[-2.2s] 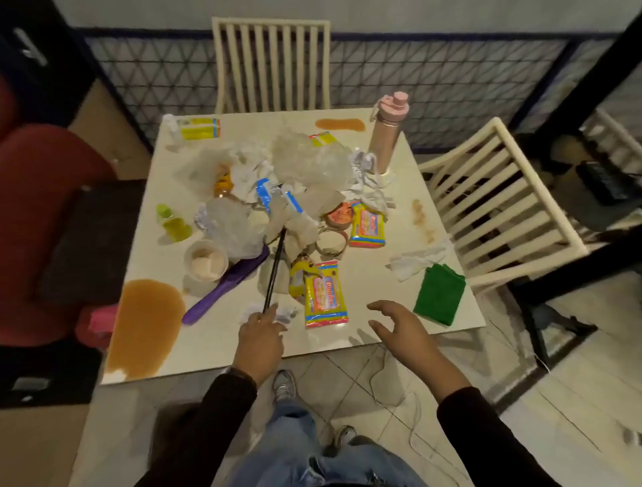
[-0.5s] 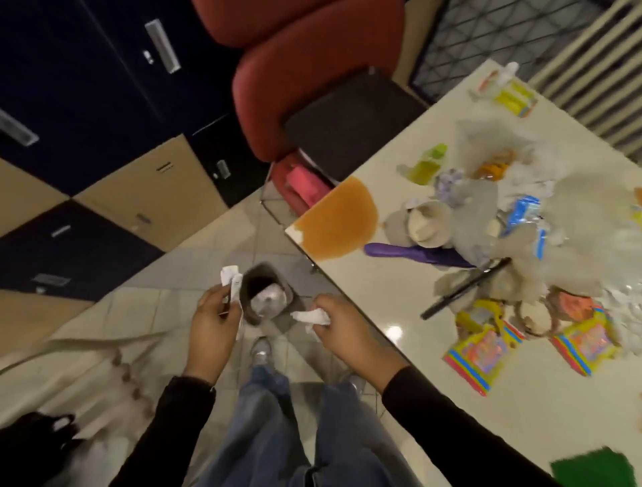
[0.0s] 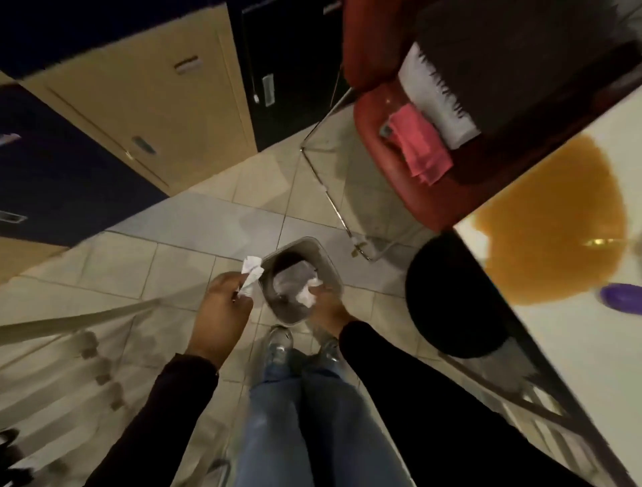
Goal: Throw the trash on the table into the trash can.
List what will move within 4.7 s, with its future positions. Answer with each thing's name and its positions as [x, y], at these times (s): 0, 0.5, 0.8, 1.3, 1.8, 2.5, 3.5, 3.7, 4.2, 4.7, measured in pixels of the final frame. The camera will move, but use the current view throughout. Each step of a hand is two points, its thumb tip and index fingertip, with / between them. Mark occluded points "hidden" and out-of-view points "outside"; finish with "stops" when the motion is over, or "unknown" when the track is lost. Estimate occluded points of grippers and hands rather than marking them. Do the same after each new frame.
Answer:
crumpled white paper scrap: [251, 273] [293, 274] [293, 274] hidden hidden hidden hidden hidden hidden hidden
white tissue: [307, 293] [312, 275] [312, 275] hidden hidden hidden hidden hidden hidden hidden
large torn cardboard piece: outside outside outside outside outside outside outside outside [511, 438] [300, 278]
crumpled silver wrapper: hidden hidden hidden hidden hidden outside outside outside [353, 334] [262, 271]
left hand: [244, 297]/[254, 276] [314, 306]/[301, 294] [340, 335]/[350, 311] outside outside outside outside unknown
right hand: [311, 308]/[309, 292] [329, 303]/[325, 289] [395, 355]/[379, 327] outside outside outside outside outside [549, 411]/[566, 396] [321, 280]/[311, 279]

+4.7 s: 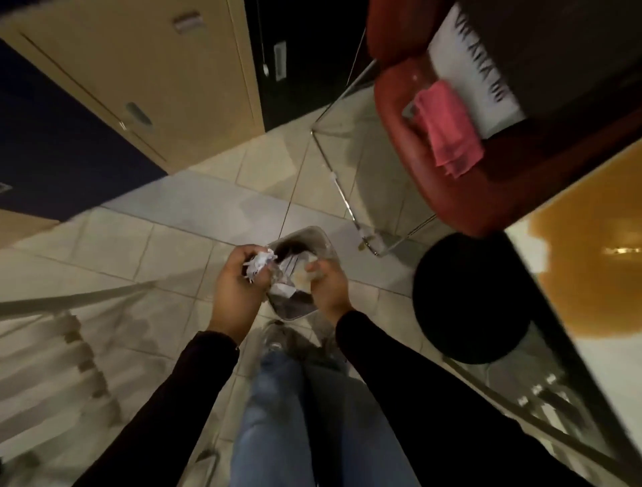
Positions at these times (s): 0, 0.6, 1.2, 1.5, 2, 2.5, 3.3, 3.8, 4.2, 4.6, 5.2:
large torn cardboard piece: [302, 273] [320, 279] hidden hidden hidden hidden hidden hidden hidden hidden hidden
crumpled silver wrapper: [260, 264] [309, 260] hidden hidden hidden hidden hidden hidden hidden hidden hidden
crumpled translucent plastic bag: outside outside outside outside outside outside hidden [282, 292] [310, 267] [294, 270] hidden
rounded grey cardboard piece: outside outside outside outside outside outside outside [403, 346] [346, 309] [301, 297] hidden
left hand: [272, 268]/[268, 257] [307, 286]/[312, 276] unknown
right hand: [325, 277]/[314, 276] [345, 311]/[337, 296] unknown

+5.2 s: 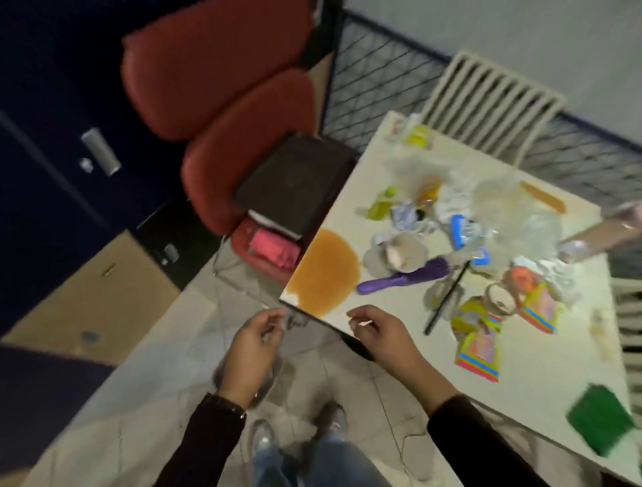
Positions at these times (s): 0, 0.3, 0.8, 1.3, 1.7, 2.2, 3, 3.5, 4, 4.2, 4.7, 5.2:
cardboard tape ring: [500, 298] [500, 298] [500, 298] [501, 306] [547, 317] [494, 315] [253, 371] hidden hidden hidden hidden hidden
yellow printed cardboard scrap: [471, 317] [471, 317] [471, 317] [471, 317] [480, 318] [418, 284] [196, 390] [242, 374] hidden hidden hidden hidden
left hand: [283, 326]/[289, 314] [406, 308]/[416, 305] [502, 302]/[523, 299] [478, 290]/[493, 286] [480, 317]/[483, 301] [414, 291]/[426, 287] [193, 417]/[194, 395] [250, 384]/[245, 384] [318, 340]/[322, 333] [388, 310]/[396, 306] [483, 322]/[481, 310] [447, 300]/[432, 297]
right hand: [352, 326]/[345, 321] [480, 343]/[483, 336] [540, 335]/[533, 326] [507, 314]/[506, 320] [552, 334]/[557, 332] [506, 340]/[514, 340] [259, 386]/[258, 380] [277, 389]/[274, 377] [358, 348]/[354, 338] [440, 322]/[440, 314] [557, 340]/[562, 334] [559, 344]/[562, 337]

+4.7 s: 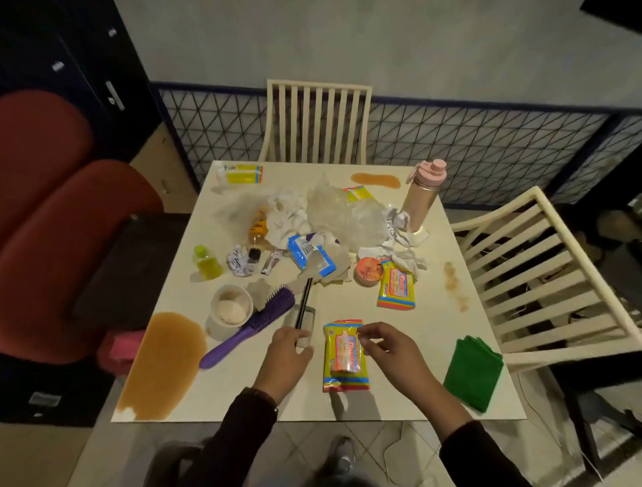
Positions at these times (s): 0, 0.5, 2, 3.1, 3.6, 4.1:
black straw: [301, 309] [301, 314] [120, 416] outside hidden hidden
torn grey cardboard piece: [338, 258] [338, 258] [240, 383] outside hidden hidden
left hand: [311, 346]/[311, 333] [298, 328]/[288, 331] [134, 427]/[136, 427] outside [142, 393]/[150, 382] [241, 320]/[225, 306]
right hand: [361, 340]/[357, 335] [380, 336]/[375, 330] [266, 383]/[261, 372] outside [217, 375]/[204, 371] [320, 333]/[313, 328]

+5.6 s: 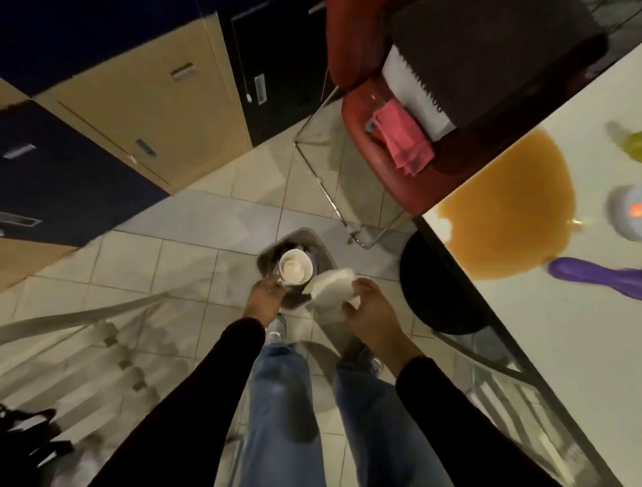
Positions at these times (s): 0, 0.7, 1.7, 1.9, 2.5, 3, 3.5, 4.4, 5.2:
small white cup: [295, 267] [314, 272] stops
small grey cardboard scrap: outside outside outside outside outside outside outside outside [282, 334]
square grey cardboard piece: outside outside outside outside outside outside outside outside [382, 342]
torn cardboard strip: outside outside outside outside outside outside outside outside [413, 355]
blue carton with barcode: outside outside outside outside outside outside outside outside [299, 373]
left hand: [285, 288]/[286, 282] [372, 270]/[387, 261] outside outside outside outside outside outside [272, 364]/[267, 357]
right hand: [343, 301]/[353, 281] [439, 318]/[433, 294] outside outside outside outside outside outside [420, 365]/[422, 379]

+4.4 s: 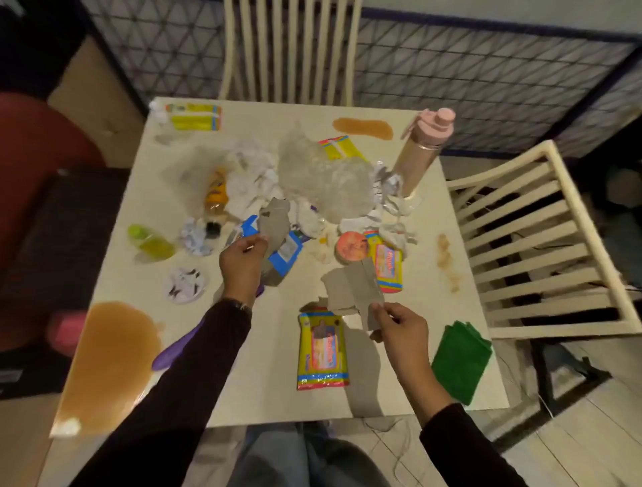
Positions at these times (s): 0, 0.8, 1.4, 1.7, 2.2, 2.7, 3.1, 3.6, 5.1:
small grey cardboard scrap: [273, 223] outside [132, 469] hidden hidden hidden hidden hidden hidden
square grey cardboard piece: [343, 287] outside hidden hidden hidden hidden hidden hidden hidden
torn cardboard strip: [367, 291] outside hidden hidden hidden hidden hidden hidden hidden
blue carton with barcode: [273, 246] outside [127, 474] outside hidden hidden hidden hidden hidden
twisted white paper: [395, 236] [395, 236] [395, 236] [395, 236] [395, 236] [395, 236] [395, 236] [391, 231] [446, 227]
small crumpled white tissue: [306, 218] [306, 218] [306, 218] [306, 218] [306, 218] [306, 218] [306, 218] [306, 218] [321, 248]
left hand: [265, 241]/[266, 240] outside outside/[129, 484] outside outside [305, 343]/[315, 339] [318, 303]/[328, 296] [302, 260]/[312, 253] [327, 258]/[337, 255]
right hand: [375, 304]/[369, 315] outside [152, 456]/[158, 451] outside outside [374, 357]/[368, 356] [392, 277]/[386, 275] [395, 240]/[394, 233] [437, 247]/[440, 250]

